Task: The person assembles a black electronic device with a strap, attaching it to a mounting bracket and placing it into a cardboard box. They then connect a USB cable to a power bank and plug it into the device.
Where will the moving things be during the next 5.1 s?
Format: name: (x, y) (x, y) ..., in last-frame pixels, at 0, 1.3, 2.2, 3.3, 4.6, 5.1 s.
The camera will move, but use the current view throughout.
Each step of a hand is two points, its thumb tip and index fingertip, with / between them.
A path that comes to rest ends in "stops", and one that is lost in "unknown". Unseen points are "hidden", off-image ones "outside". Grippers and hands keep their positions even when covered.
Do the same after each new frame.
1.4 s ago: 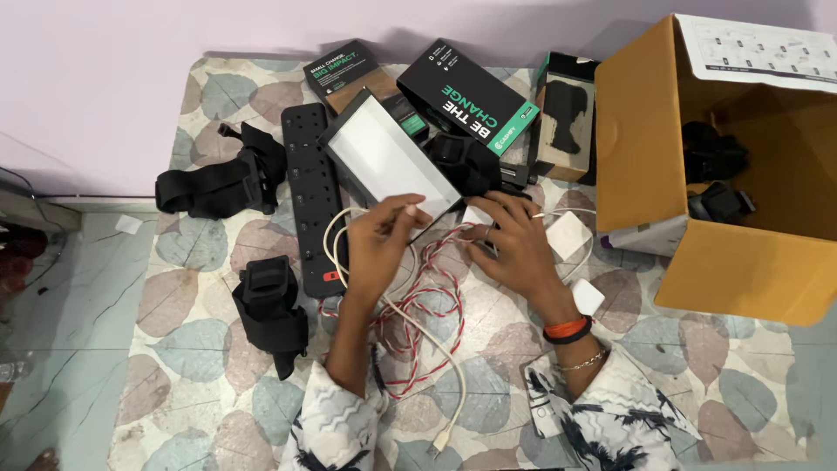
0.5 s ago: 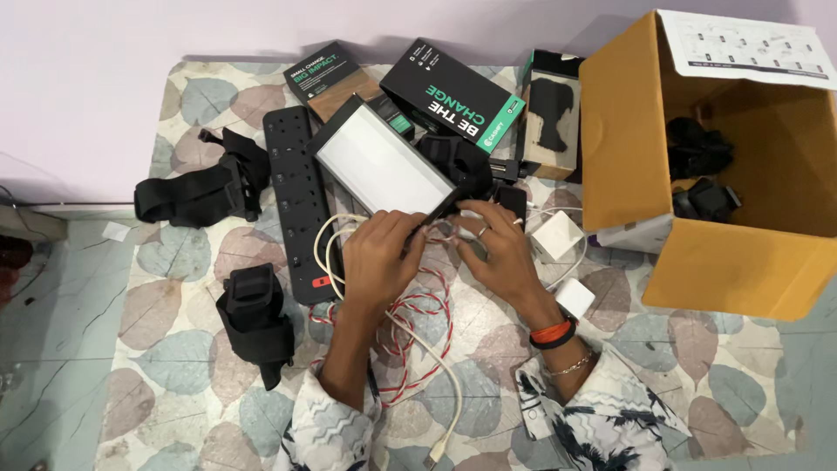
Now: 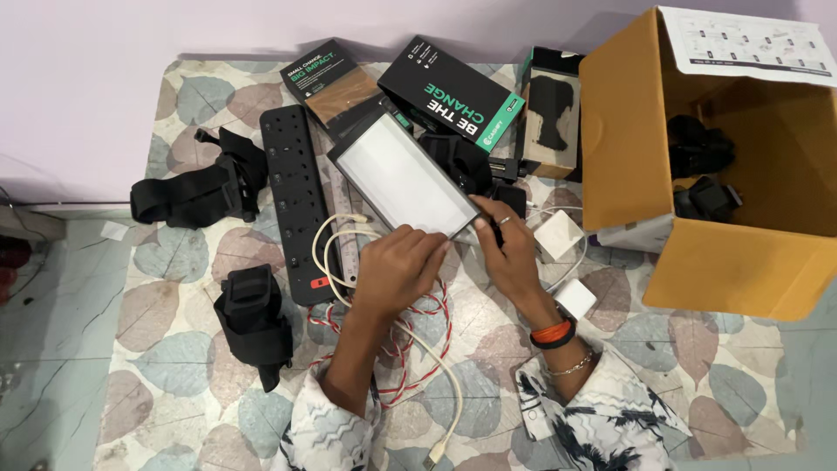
shallow black box tray with white interior: (403, 177) (364, 198) stops
short black elastic strap: (510, 199) (504, 213) (499, 219) (446, 211) (480, 242) (493, 223)
left hand: (444, 246)/(441, 241) (426, 253)/(441, 223) (469, 247)/(468, 238) (438, 232)/(436, 191) (458, 241)/(461, 231) (481, 259)/(474, 213)
right hand: (479, 220)/(474, 199) (499, 223)/(515, 188) (508, 222)/(519, 226) (473, 243)/(474, 223) (489, 248)/(482, 239) (497, 241)/(488, 206)

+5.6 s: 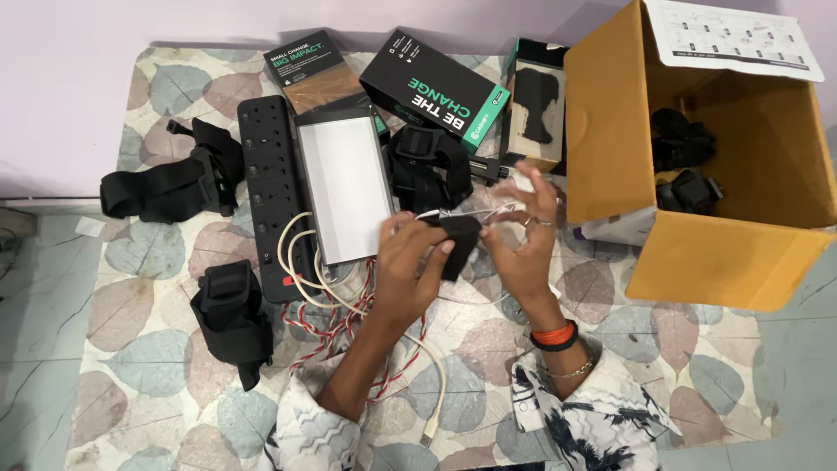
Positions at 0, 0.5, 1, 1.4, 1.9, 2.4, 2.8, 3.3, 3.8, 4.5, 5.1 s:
short black elastic strap: (456, 243) (473, 246) (480, 245) (462, 240) (475, 254) (467, 247) (455, 239) (453, 230) (467, 223) (470, 223) (469, 233)
left hand: (450, 241)/(444, 234) (441, 235)/(445, 209) (475, 268)/(464, 216) (452, 244)/(448, 202) (458, 248)/(464, 205) (469, 266)/(459, 207) (455, 250)/(444, 203) (449, 241)/(441, 214) (456, 241)/(447, 211) (446, 238)/(440, 219) (461, 249)/(446, 248)
right hand: (487, 224)/(520, 174) (485, 226)/(473, 227) (496, 220)/(479, 235) (487, 231)/(468, 202) (479, 240)/(470, 207) (476, 239)/(465, 210) (481, 247)/(462, 205) (473, 228)/(472, 202) (486, 217)/(487, 193) (499, 212)/(496, 203) (475, 229)/(482, 219)

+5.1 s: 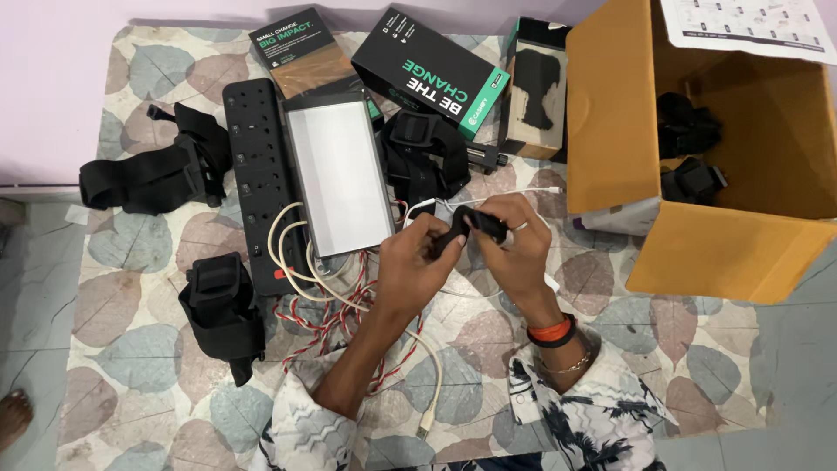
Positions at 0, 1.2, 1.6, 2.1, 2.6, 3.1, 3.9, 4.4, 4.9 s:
short black elastic strap: (468, 224) (473, 212) (461, 214) (453, 213) (455, 216) (461, 218) (569, 176) (725, 152) (711, 179)
left hand: (459, 240)/(443, 238) (444, 226)/(435, 194) (456, 232)/(446, 207) (454, 229)/(443, 200) (451, 232)/(445, 211) (451, 230)/(445, 208) (552, 190)/(565, 156) (713, 166)/(712, 134) (695, 164)/(692, 156)
right hand: (473, 219)/(482, 209) (473, 218)/(478, 195) (466, 219)/(485, 200) (474, 221)/(474, 212) (467, 220)/(471, 210) (465, 221)/(465, 201) (573, 180)/(587, 161) (727, 156)/(743, 133) (703, 176)/(707, 154)

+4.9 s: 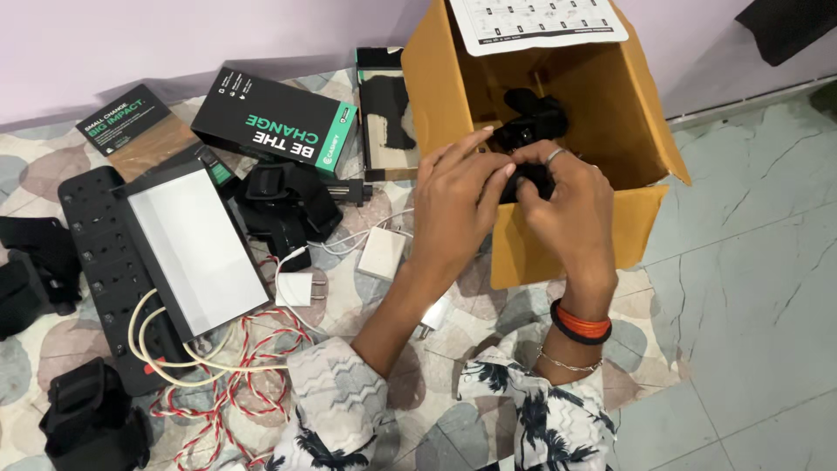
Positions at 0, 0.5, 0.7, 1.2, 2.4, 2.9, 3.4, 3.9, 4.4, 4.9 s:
black head strap with phone clamp: (289, 205) (289, 205) (289, 205) (289, 202) (312, 199) (335, 185) (314, 230) (315, 241) (324, 229) (300, 232)
left hand: (506, 171)/(504, 163) (485, 202)/(490, 177) (440, 219)/(447, 196) (288, 226)/(287, 210) (271, 227)/(255, 189) (264, 220)/(246, 186) (289, 233)/(280, 209) (265, 231)/(251, 193) (272, 222)/(246, 191) (283, 229)/(265, 209)
right hand: (524, 178)/(522, 157) (514, 176)/(510, 169) (497, 169)/(494, 160) (342, 236)/(335, 224) (341, 212)/(342, 198) (372, 207)/(354, 208) (338, 237)/(330, 226) (331, 239)/(322, 199) (378, 210)/(366, 201) (322, 255)/(318, 214)

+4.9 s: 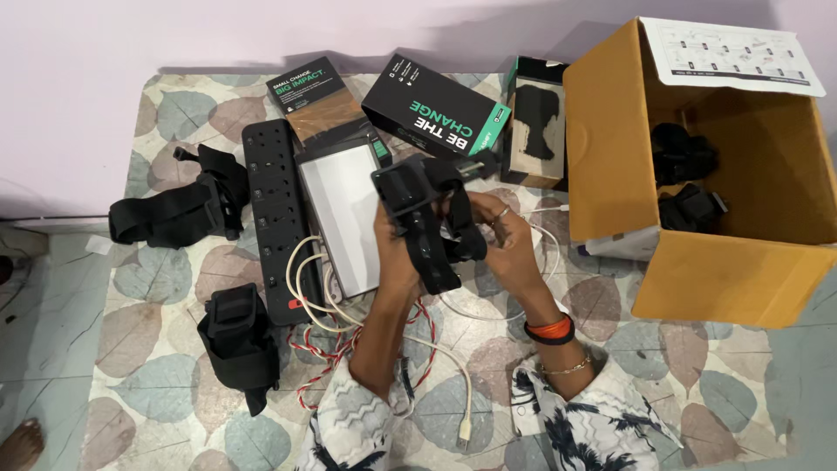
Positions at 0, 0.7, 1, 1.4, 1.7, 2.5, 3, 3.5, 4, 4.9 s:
black head strap with phone clamp: (433, 212) (502, 209) (484, 210) (468, 211) (472, 226) (487, 203) (490, 183) (468, 180) (471, 226) (463, 210)
left hand: (434, 205)/(422, 184) (433, 201)/(426, 183) (474, 230)/(454, 174) (431, 202)/(444, 185) (437, 202)/(453, 197) (457, 203)/(430, 166) (498, 257)/(498, 244) (457, 218)/(474, 177) (453, 205)/(440, 190) (457, 207)/(431, 173)
right hand: (465, 236)/(467, 198) (539, 198)/(542, 148) (476, 227)/(541, 149) (495, 218)/(533, 170) (525, 199)/(542, 204) (542, 186)/(540, 204) (542, 191)/(543, 206) (529, 195)/(534, 213) (510, 215)/(521, 230) (552, 198)/(522, 206)

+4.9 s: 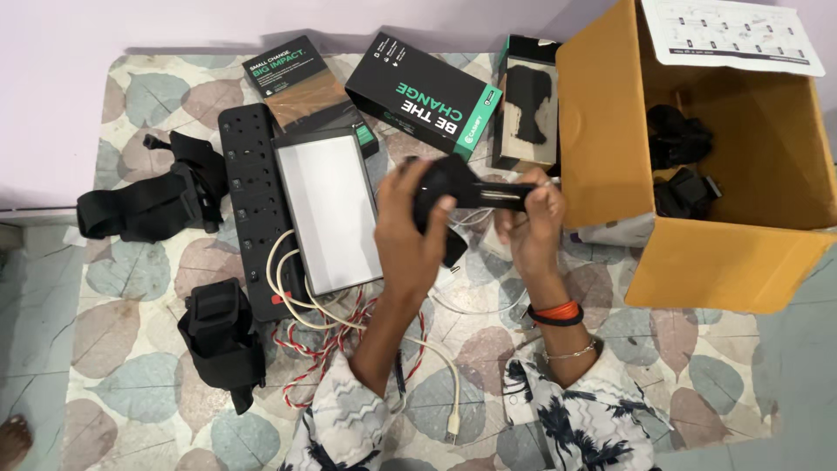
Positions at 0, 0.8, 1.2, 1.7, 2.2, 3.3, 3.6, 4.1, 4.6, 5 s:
black head strap with phone clamp: (455, 198) (430, 192) (429, 195) (422, 194) (417, 191) stops
left hand: (449, 195)/(422, 158) (412, 183)/(390, 157) (415, 184)/(391, 158) (407, 185)/(376, 159) (399, 185)/(382, 166) (397, 185)/(385, 168) (395, 185)/(383, 168) (394, 184)/(384, 168) (390, 184)/(382, 169) (385, 184)/(378, 168)
right hand: (548, 185)/(517, 193) (525, 176)/(521, 169) (520, 180)/(515, 176) (506, 189)/(507, 180) (503, 192)/(502, 182) (503, 189)/(512, 175) (498, 194)/(511, 177) (507, 188)/(505, 177) (496, 197)/(494, 186) (493, 198)/(493, 185)

